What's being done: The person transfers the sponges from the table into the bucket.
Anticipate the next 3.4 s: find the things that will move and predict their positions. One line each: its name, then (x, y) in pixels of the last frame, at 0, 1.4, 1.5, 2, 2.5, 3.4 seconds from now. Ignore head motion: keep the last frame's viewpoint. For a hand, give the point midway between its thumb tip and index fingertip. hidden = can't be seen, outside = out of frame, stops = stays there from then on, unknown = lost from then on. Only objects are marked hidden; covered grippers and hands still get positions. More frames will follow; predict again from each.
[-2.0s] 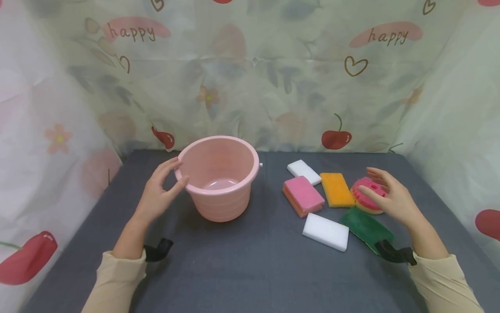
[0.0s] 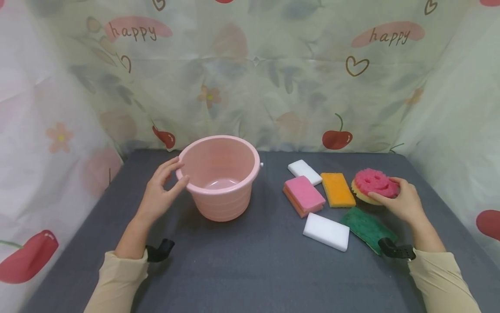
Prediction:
round pink smiley sponge: (374, 186) (284, 151) (279, 148) (247, 144) (228, 152) (217, 159)
right hand: (375, 184) (292, 154) (286, 153) (255, 149) (235, 155) (224, 163)

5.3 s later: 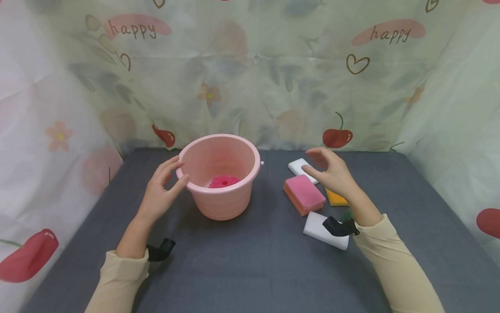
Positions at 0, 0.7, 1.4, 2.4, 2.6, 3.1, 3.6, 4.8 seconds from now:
thick pink and orange sponge: (304, 195) (304, 195) (303, 193) (303, 178) (304, 176) (303, 169) (302, 160) (269, 143)
right hand: (302, 161) (304, 186) (302, 192) (305, 180) (306, 177) (306, 171) (305, 162) (273, 147)

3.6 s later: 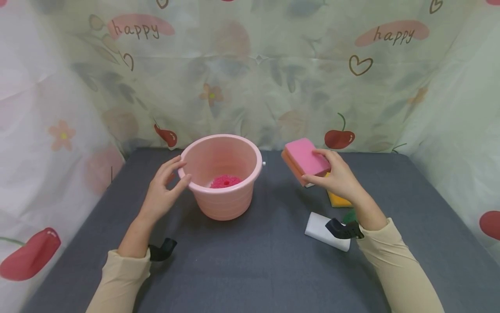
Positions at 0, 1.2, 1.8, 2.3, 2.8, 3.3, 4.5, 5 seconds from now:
thick pink and orange sponge: (305, 161) (272, 144) (248, 144) (231, 149) (224, 154) (224, 159) (220, 180) (220, 180)
right hand: (307, 163) (275, 148) (252, 149) (236, 155) (229, 158) (229, 161) (235, 155) (261, 155)

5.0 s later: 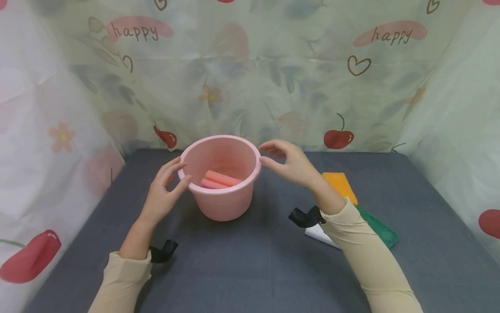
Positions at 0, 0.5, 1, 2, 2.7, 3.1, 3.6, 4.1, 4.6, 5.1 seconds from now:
yellow-orange rectangular sponge: (341, 188) (341, 188) (341, 188) (338, 189) (339, 187) (338, 181) (334, 172) (331, 163) (324, 153) (313, 148)
right hand: (260, 155) (295, 158) (325, 165) (335, 188) (337, 186) (337, 181) (335, 173) (334, 165) (326, 156) (317, 151)

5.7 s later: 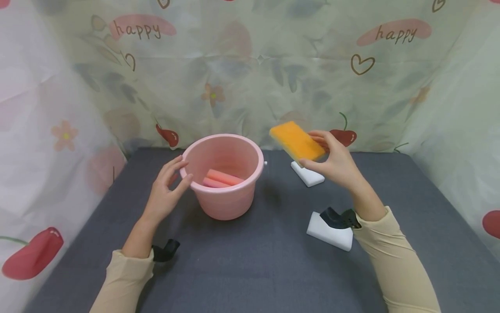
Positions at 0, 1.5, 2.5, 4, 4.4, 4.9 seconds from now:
yellow-orange rectangular sponge: (297, 143) (238, 146) (231, 157) (234, 167) stops
right hand: (303, 148) (246, 150) (237, 156) (231, 165) (240, 150) (276, 150)

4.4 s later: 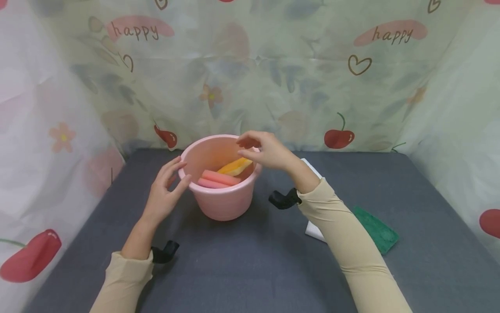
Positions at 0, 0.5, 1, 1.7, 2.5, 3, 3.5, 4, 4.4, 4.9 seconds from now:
white rectangular sponge: (311, 169) (311, 169) (311, 169) (311, 169) (311, 169) (305, 172) (305, 170) (307, 165) (309, 160) (305, 154)
right hand: (238, 150) (274, 151) (301, 151) (312, 157) (309, 169) (308, 172) (309, 171) (311, 166) (313, 162) (308, 159)

